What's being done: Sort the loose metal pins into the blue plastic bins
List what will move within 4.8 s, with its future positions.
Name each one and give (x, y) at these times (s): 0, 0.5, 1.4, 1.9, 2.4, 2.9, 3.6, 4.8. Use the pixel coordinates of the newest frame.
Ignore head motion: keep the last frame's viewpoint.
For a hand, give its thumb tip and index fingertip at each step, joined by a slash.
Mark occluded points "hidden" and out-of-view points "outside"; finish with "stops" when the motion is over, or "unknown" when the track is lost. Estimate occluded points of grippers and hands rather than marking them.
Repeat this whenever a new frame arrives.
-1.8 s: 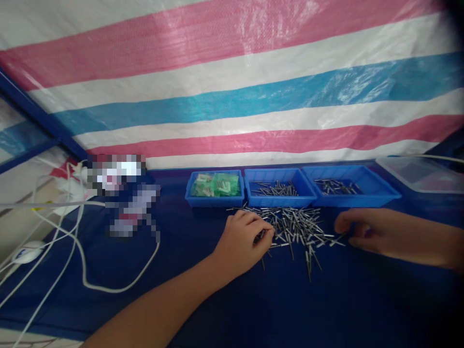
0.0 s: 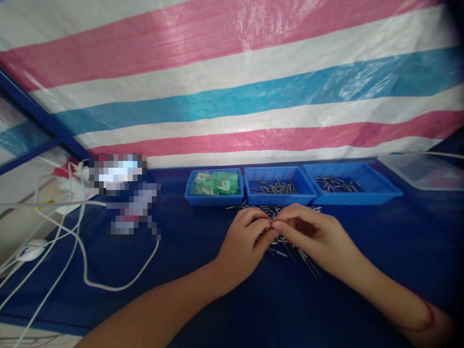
thin metal pin: hidden hidden hidden hidden (279, 228) (277, 224) (281, 209) hidden
left hand: (279, 233)/(278, 232) (279, 232)/(278, 228) (276, 240)/(278, 231) (281, 241)/(280, 239) (274, 230)/(275, 227) (281, 232)/(280, 231) (278, 232)/(275, 217) (278, 230)/(274, 226)
right hand: (277, 227)/(275, 226) (280, 223)/(280, 226) (343, 174)/(344, 174) (295, 247)/(299, 254) (285, 228)/(283, 231) (283, 222)/(285, 227) (299, 211)/(296, 213) (285, 232)/(282, 233)

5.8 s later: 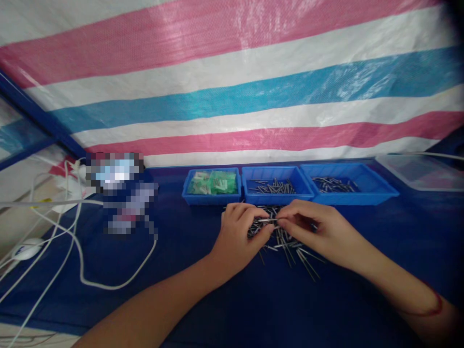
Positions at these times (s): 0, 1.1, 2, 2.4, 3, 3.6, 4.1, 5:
thin metal pin: hidden hidden (277, 227) (270, 220) (274, 224) (266, 222) (332, 164) hidden
left hand: (273, 229)/(269, 217) (278, 246)/(272, 237) (274, 232)/(274, 229) (264, 222)/(268, 222) (276, 232)/(278, 225) (273, 227)/(270, 225) (269, 233)/(274, 227) (270, 237)/(275, 228)
right hand: (283, 221)/(279, 224) (297, 211)/(292, 201) (285, 237)/(280, 240) (278, 226)/(272, 228) (278, 227)/(282, 234) (280, 229)/(273, 229) (337, 175)/(336, 176) (279, 230)/(279, 233)

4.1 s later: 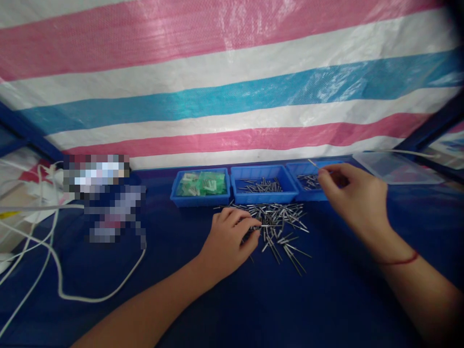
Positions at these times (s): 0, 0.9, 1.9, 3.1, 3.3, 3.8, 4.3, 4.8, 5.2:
thin metal pin: hidden hidden (260, 230) (261, 217) (261, 219) (260, 219) (286, 181) (305, 178) hidden
right hand: (317, 174)/(318, 175) (267, 229)/(267, 232) (267, 230)/(263, 235) (267, 217)/(267, 216) (268, 215)/(269, 218) (264, 222)/(263, 222) (298, 191)/(297, 191) (314, 178)/(316, 179) (277, 219)/(278, 219)

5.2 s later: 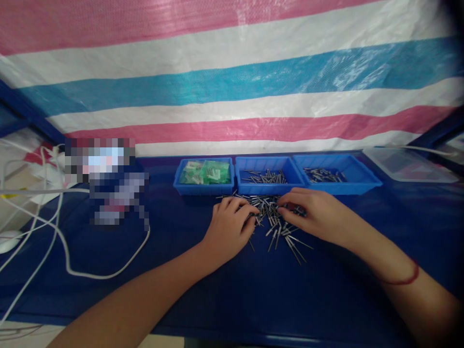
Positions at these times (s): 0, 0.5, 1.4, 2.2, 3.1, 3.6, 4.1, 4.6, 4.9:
left hand: (253, 218)/(259, 214) (256, 222)/(260, 214) (261, 217)/(261, 215) (259, 215)/(257, 210) (269, 249)/(267, 214) (269, 247)/(265, 212) (265, 234)/(263, 204) (265, 221)/(264, 210) (266, 223)/(265, 219)
right hand: (280, 209)/(280, 209) (275, 212)/(276, 214) (269, 210)/(266, 210) (273, 211)/(269, 211) (304, 245)/(301, 231) (289, 233)/(294, 237) (275, 225)/(280, 231) (272, 220)/(261, 212) (272, 223)/(262, 223)

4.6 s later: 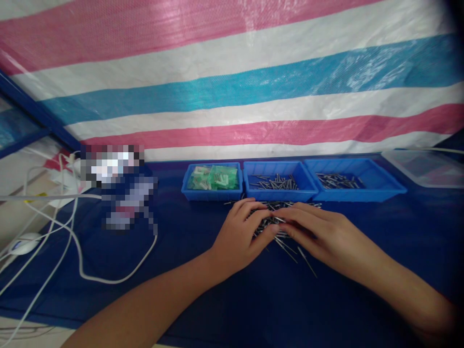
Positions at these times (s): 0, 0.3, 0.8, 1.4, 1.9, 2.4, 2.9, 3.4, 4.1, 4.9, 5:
thin metal pin: (278, 219) (277, 226) (278, 222) (275, 217) (327, 162) hidden hidden hidden hidden hidden hidden
thin metal pin: hidden hidden hidden hidden hidden hidden hidden hidden (276, 221) (277, 202) (295, 184)
left hand: (278, 230)/(276, 217) (279, 232)/(277, 227) (281, 233)/(275, 227) (274, 224)/(271, 222) (272, 224)/(275, 218) (279, 248)/(276, 241) (290, 265)/(294, 260) (289, 243)/(285, 219) (282, 232)/(276, 228) (271, 223)/(271, 209) (270, 223)/(272, 209)
right hand: (286, 228)/(273, 220) (285, 232)/(275, 232) (288, 225)/(283, 222) (291, 223)/(284, 223) (347, 174)/(342, 175) (313, 229)/(313, 227) (312, 245)/(312, 255) (299, 231)/(295, 236) (283, 224)/(281, 225) (294, 207)/(290, 212) (313, 191)/(308, 196)

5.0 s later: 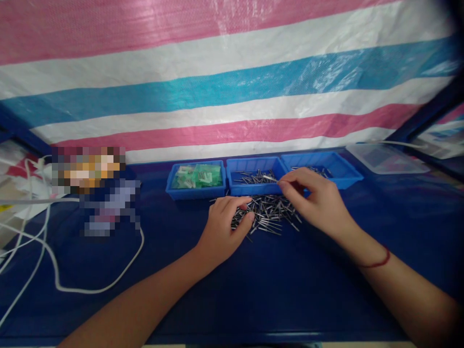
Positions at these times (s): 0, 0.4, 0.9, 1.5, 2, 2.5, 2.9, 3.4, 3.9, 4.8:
thin metal pin: (271, 179) (335, 154) hidden hidden hidden hidden hidden hidden hidden hidden
thin metal pin: hidden hidden hidden (276, 196) (255, 212) (254, 207) (270, 188) hidden hidden hidden
left hand: (250, 216)/(252, 203) (250, 217)/(257, 212) (250, 218)/(257, 214) (253, 217)/(254, 203) (252, 214)/(251, 215) (246, 211)/(248, 207) (247, 212)/(247, 201) (254, 232)/(260, 206) (259, 228)/(257, 203) (262, 226)/(258, 223)
right hand: (286, 184)/(283, 190) (345, 158)/(344, 162) (291, 209)/(293, 214) (283, 200)/(278, 202) (259, 216)/(255, 214) (261, 212)/(261, 213) (285, 187)/(285, 192) (278, 205)/(279, 209) (269, 213)/(267, 217) (268, 223)/(263, 224)

